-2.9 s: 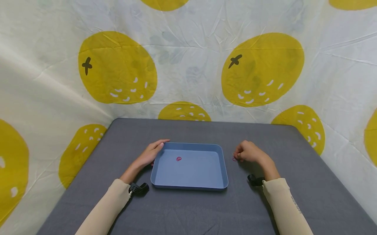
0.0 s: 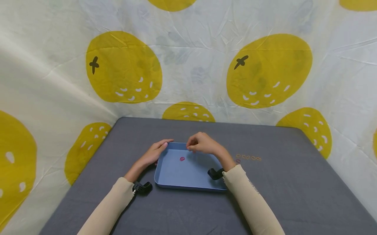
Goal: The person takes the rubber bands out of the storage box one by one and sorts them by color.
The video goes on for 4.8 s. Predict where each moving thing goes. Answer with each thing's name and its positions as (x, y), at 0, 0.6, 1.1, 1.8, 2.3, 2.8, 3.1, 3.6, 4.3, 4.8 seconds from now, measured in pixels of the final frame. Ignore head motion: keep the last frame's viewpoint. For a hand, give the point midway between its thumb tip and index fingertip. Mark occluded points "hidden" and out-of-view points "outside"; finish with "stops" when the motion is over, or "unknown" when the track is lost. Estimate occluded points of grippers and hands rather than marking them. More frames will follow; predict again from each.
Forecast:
red rubber band: (182, 159) (181, 158) (182, 157) (183, 155) (186, 152) (193, 150) (200, 149) (215, 147) (238, 153) (242, 158)
right hand: (190, 150) (185, 157) (186, 156) (186, 155) (189, 152) (195, 151) (203, 149) (218, 147) (242, 153) (248, 158)

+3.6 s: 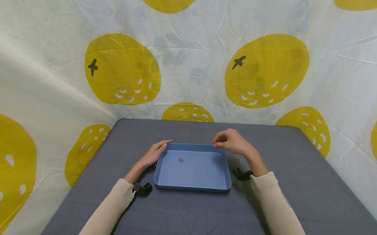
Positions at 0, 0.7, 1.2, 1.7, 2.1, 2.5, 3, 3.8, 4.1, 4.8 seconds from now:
red rubber band: (214, 147) (237, 152) (241, 157) (244, 161) stops
right hand: (217, 147) (241, 153) (247, 158) (248, 161) (248, 161) (247, 161) (247, 159) (244, 155) (242, 155) (229, 150)

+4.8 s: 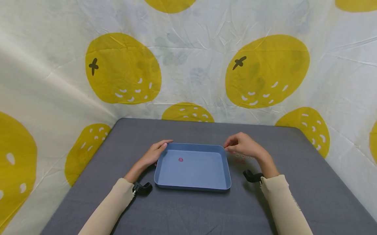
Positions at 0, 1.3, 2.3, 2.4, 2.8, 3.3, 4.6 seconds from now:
red rubber band: (181, 160) (181, 160) (181, 160) (181, 160) (182, 159) (182, 159) (205, 151)
right hand: (229, 150) (187, 157) (184, 159) (184, 159) (185, 159) (185, 158) (208, 150)

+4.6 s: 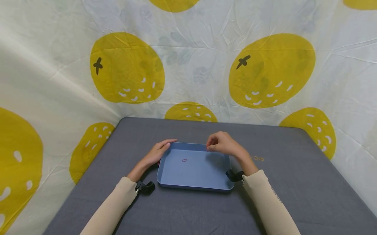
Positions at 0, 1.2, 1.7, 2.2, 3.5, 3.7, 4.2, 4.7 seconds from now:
red rubber band: (208, 150) (243, 155) (250, 161) stops
right hand: (211, 149) (248, 155) (255, 161) (257, 163) (257, 162) (258, 161) (259, 157) (255, 153)

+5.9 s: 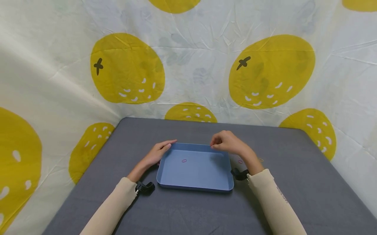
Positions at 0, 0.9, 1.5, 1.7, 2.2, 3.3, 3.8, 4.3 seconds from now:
red rubber band: (184, 161) (184, 161) (184, 161) (184, 161) (185, 159) (193, 154) (205, 151) (219, 150)
right hand: (215, 148) (193, 154) (188, 159) (188, 160) (188, 160) (197, 154) (210, 151) (223, 151)

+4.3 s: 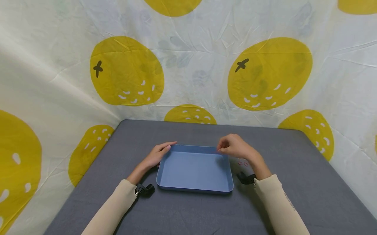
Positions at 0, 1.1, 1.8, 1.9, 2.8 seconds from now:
red rubber band: (219, 151) (251, 160) (258, 164) stops
right hand: (223, 152) (257, 161) (263, 165) (263, 166) (263, 162)

